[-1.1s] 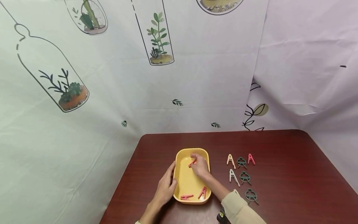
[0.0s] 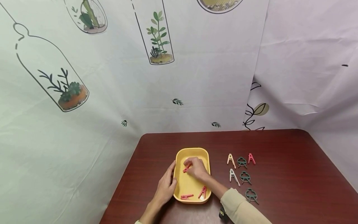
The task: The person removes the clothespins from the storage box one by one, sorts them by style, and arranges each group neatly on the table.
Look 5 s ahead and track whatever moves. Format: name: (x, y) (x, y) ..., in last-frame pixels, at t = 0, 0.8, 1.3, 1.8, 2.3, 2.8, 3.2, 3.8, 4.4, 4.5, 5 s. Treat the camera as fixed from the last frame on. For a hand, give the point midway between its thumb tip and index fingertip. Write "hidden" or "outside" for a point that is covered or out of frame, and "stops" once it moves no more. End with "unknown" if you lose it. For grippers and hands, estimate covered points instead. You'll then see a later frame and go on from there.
right hand: (184, 171) (180, 177) (177, 171) (176, 169) (176, 170) (176, 171) (175, 172) (175, 172) (175, 169) (175, 169) (178, 170)

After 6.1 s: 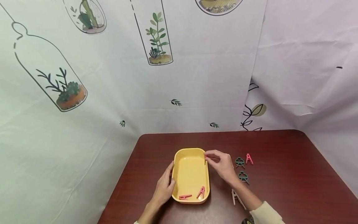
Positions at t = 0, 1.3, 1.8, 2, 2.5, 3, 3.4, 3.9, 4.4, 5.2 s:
red clothespin: (206, 158) (253, 166) (254, 170) stops
right hand: (203, 158) (252, 163) (252, 166) (252, 166) (252, 167) (256, 165) (259, 159) (251, 152) (237, 148) (206, 155)

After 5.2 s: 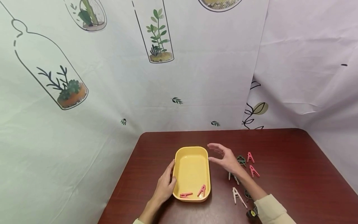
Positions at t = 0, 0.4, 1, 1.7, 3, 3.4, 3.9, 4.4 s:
right hand: (207, 153) (196, 158) (186, 166) (180, 178) (180, 197) stops

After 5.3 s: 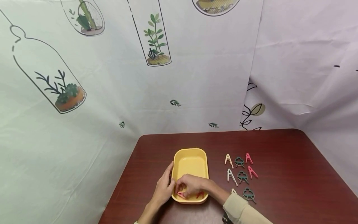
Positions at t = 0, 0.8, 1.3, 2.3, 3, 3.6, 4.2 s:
red clothespin: (182, 195) (181, 194) (181, 194) (189, 183) (206, 170) (229, 165) (252, 171)
right hand: (178, 199) (177, 197) (176, 197) (183, 185) (202, 170) (227, 162) (250, 170)

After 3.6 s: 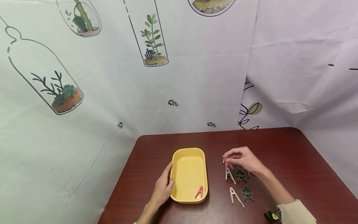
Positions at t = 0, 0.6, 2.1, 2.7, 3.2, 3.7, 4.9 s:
red clothespin: (227, 164) (249, 170) (258, 186) stops
right hand: (224, 161) (247, 169) (255, 182) (263, 172) (263, 164) (255, 156) (211, 167)

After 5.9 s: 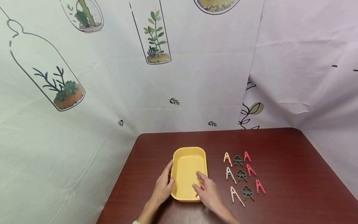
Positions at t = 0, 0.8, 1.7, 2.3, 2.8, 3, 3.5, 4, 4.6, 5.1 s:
red clothespin: (197, 195) hidden (188, 193) (188, 192) (188, 193) (187, 192) (182, 192) stops
right hand: (192, 181) (192, 177) (182, 184) (181, 193) (182, 195) (182, 196) (177, 196) stops

